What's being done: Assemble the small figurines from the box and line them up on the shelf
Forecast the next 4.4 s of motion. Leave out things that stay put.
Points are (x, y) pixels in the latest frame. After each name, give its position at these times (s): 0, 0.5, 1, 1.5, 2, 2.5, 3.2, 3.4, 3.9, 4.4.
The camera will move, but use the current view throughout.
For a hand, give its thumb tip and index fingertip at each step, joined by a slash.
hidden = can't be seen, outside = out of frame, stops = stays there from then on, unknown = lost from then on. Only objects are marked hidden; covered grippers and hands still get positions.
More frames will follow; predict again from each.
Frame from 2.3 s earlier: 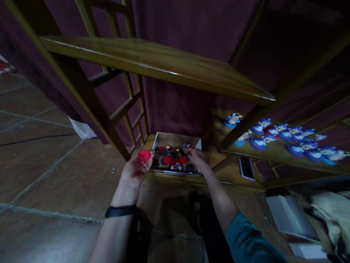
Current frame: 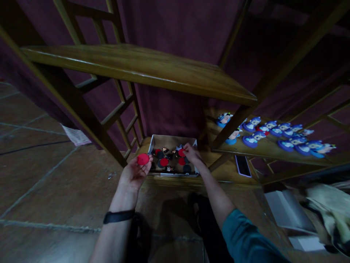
red round base: (143, 159) (139, 159) (138, 159) (137, 159) (138, 159) (137, 160) (140, 158) (144, 159) (155, 158) (140, 159)
left hand: (139, 158)/(144, 155) (137, 159)/(141, 155) (135, 159)/(139, 155) (133, 158)/(139, 155) (134, 158)/(139, 154) (132, 158)/(138, 155) (136, 158)/(140, 155) (140, 159)/(143, 156) (150, 158)/(153, 156) (137, 160)/(140, 156)
right hand: (184, 152)/(183, 150) (182, 156)/(181, 155) (189, 156)/(185, 154) (187, 152)/(184, 152) (180, 167)/(176, 168) unknown

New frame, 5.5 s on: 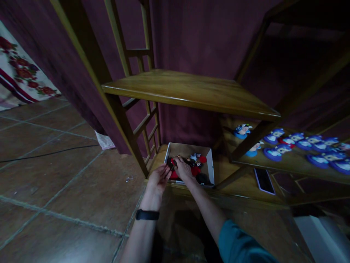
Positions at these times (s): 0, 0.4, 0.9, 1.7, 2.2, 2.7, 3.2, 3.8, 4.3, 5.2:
black-haired figurine: hidden hidden (183, 167) (183, 160) (180, 162) (181, 163) (181, 164) (181, 160) (179, 164) (197, 173)
dark gray round base: (180, 160) (181, 159) (175, 165) (176, 166) (176, 167) (177, 168) (176, 169) (179, 167) (179, 172) (210, 202)
left hand: (165, 168)/(165, 165) (163, 168)/(164, 164) (174, 168)/(174, 164) (177, 166)/(176, 164) (177, 167)/(176, 165) (176, 167)/(176, 167) (176, 168)/(176, 167) (177, 168)/(176, 166) (177, 171)/(176, 169) (215, 206)/(198, 178)
right hand: (177, 168)/(173, 160) (183, 158)/(183, 156) (182, 159)/(180, 159) (182, 163)/(181, 153) (182, 165)/(177, 156) (182, 167)/(177, 155) (181, 169)/(178, 155) (181, 165)/(181, 163) (181, 170)/(181, 168) (214, 198)/(206, 176)

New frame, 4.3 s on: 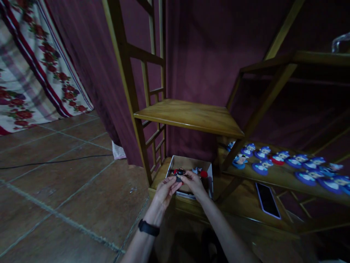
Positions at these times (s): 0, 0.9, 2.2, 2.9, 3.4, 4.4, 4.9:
black-haired figurine: (180, 173) (191, 177) (248, 202) (229, 199) (223, 199) (222, 193) (221, 192)
dark gray round base: (178, 179) (191, 188) (249, 219) (231, 213) (223, 212) (226, 210) (224, 208)
blue figurine on blue base: (309, 177) (309, 177) (319, 174) (307, 171) (291, 168) (293, 169) (296, 171)
left hand: (177, 179)/(177, 177) (199, 198)/(190, 179) (282, 244)/(246, 202) (253, 229)/(231, 200) (248, 228)/(223, 195) (243, 225)/(223, 198) (241, 222)/(223, 197)
right hand: (181, 177)/(181, 176) (200, 194)/(197, 179) (328, 193)/(320, 180) (322, 176)/(323, 168) (302, 173)/(300, 165) (309, 171)/(303, 161) (323, 155)/(311, 147)

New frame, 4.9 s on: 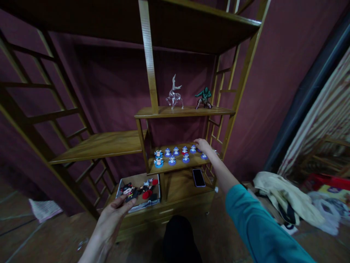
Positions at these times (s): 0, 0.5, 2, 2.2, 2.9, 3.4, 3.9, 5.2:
black-haired figurine: (127, 191) (126, 192) (125, 193) (125, 194) (122, 195) (125, 195) (125, 193) (126, 137)
dark gray round base: (130, 199) (128, 199) (128, 201) (127, 201) (125, 203) (128, 202) (127, 202) (128, 144)
blue figurine on blue base: (193, 149) (194, 151) (195, 157) stops
left hand: (137, 201)/(133, 193) (136, 202)/(132, 194) (135, 203)/(131, 197) (134, 203)/(130, 197) (131, 205)/(127, 198) (135, 205)/(131, 198) (137, 202)/(132, 196) (135, 147)/(131, 142)
right hand: (196, 145)/(194, 142) (195, 150)/(191, 148) (197, 149)/(193, 147) (189, 147)/(186, 144) (191, 147)/(187, 145) (187, 158)/(182, 156) (185, 157)/(181, 155) (169, 233)/(166, 235)

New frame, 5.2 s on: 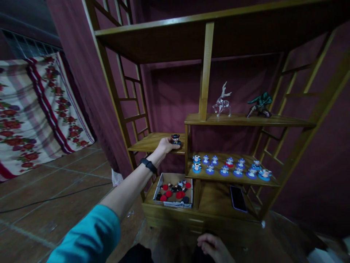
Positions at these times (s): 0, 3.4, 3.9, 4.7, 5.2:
left hand: (181, 147)/(178, 142) (181, 147)/(180, 145) (181, 147)/(181, 144) (157, 170)/(158, 166) (156, 187)/(156, 184)

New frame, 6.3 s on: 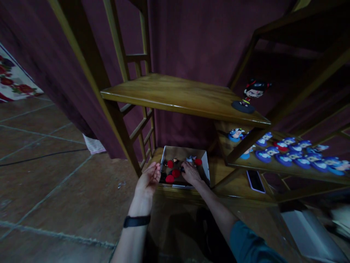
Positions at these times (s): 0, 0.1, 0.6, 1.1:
small dark-haired figurine: (182, 167) (185, 165) (191, 167) (191, 165)
left hand: (157, 169)/(155, 163) (157, 169)/(156, 163) (164, 168)/(163, 164) (168, 174)/(170, 170)
right hand: (183, 172)/(181, 167) (184, 168)/(182, 164) (193, 163)/(188, 163) (197, 162)/(196, 161)

